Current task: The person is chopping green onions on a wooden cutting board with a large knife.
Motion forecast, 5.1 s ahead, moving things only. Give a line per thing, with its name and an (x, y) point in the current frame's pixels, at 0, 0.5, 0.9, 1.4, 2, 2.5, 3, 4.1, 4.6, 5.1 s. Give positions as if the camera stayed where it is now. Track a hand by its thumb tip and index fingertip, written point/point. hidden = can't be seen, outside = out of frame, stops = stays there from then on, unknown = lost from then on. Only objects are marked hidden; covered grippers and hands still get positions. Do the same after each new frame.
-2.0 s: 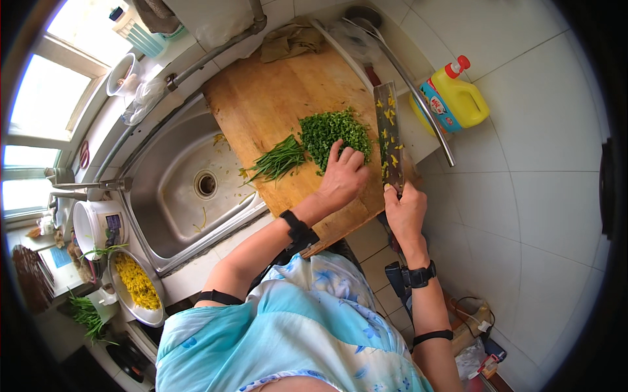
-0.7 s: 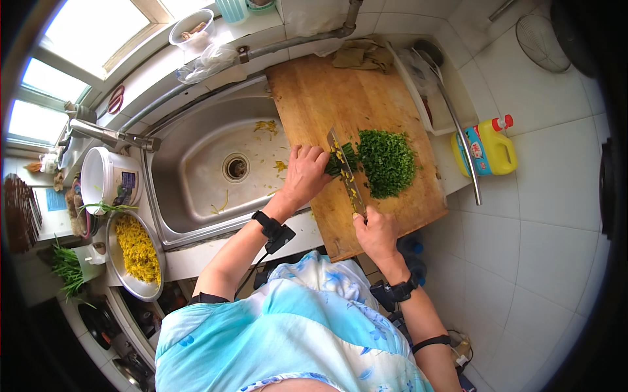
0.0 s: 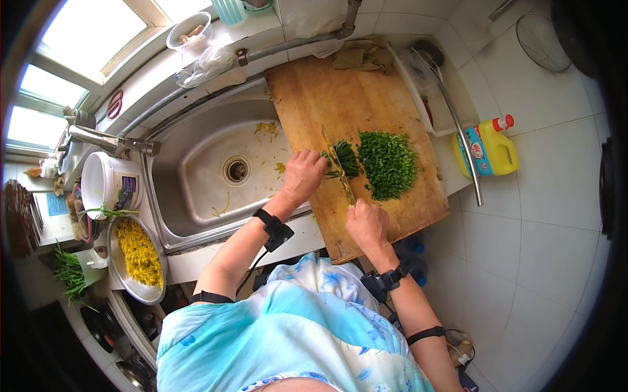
large kitchen knife: (339, 167) (380, 171) (366, 173) (365, 170) (363, 168) (362, 167) (363, 167) (361, 165) (364, 152) (356, 160)
bunch of green onion stalks: (334, 162) (353, 160) stops
left hand: (320, 167)/(319, 168) (347, 149)/(347, 146) (344, 176)/(347, 163) (341, 158)/(341, 156) (337, 155)/(339, 152) (345, 171)/(345, 155) (347, 173)/(350, 154) (340, 169)/(343, 163) stops
right hand: (351, 207)/(357, 211) (380, 216)/(384, 220) (373, 216)/(379, 222) (374, 213)/(380, 218) (372, 210)/(378, 215) (372, 209)/(377, 214) (371, 210)/(377, 214) (375, 209)/(380, 213) (370, 195)/(376, 199) (368, 200)/(372, 205)

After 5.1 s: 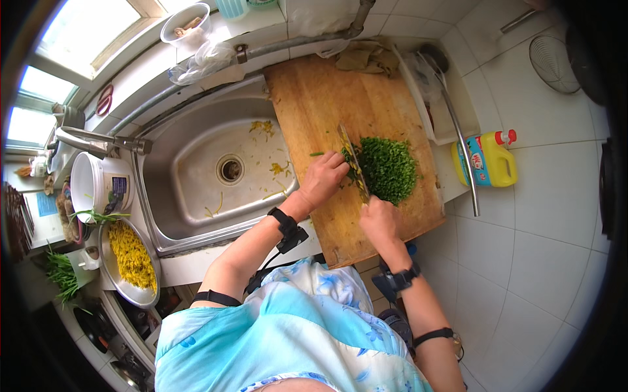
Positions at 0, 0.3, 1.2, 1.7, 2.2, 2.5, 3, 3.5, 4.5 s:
large kitchen knife: (354, 164) (359, 159) (355, 174) (353, 161) (348, 167) (352, 161) (345, 167) (352, 177) (342, 171)
bunch of green onion stalks: (349, 167) (347, 164) (345, 164) (343, 163) (342, 166) (341, 164) (341, 164) (338, 168) (336, 169)
left hand: (339, 173)/(341, 170) (339, 174)/(341, 170) (336, 172)/(336, 171) (332, 174)/(339, 170) (333, 174)/(338, 171) (331, 172)/(336, 169) (331, 173)/(335, 171) stops
right hand: (365, 205)/(369, 210) (368, 204)/(371, 209) (367, 216)/(372, 220) (362, 203)/(366, 206) (359, 210)/(364, 214) (361, 205)/(365, 209) (356, 207)/(361, 210) (362, 221)/(368, 225) (354, 213)/(359, 218)

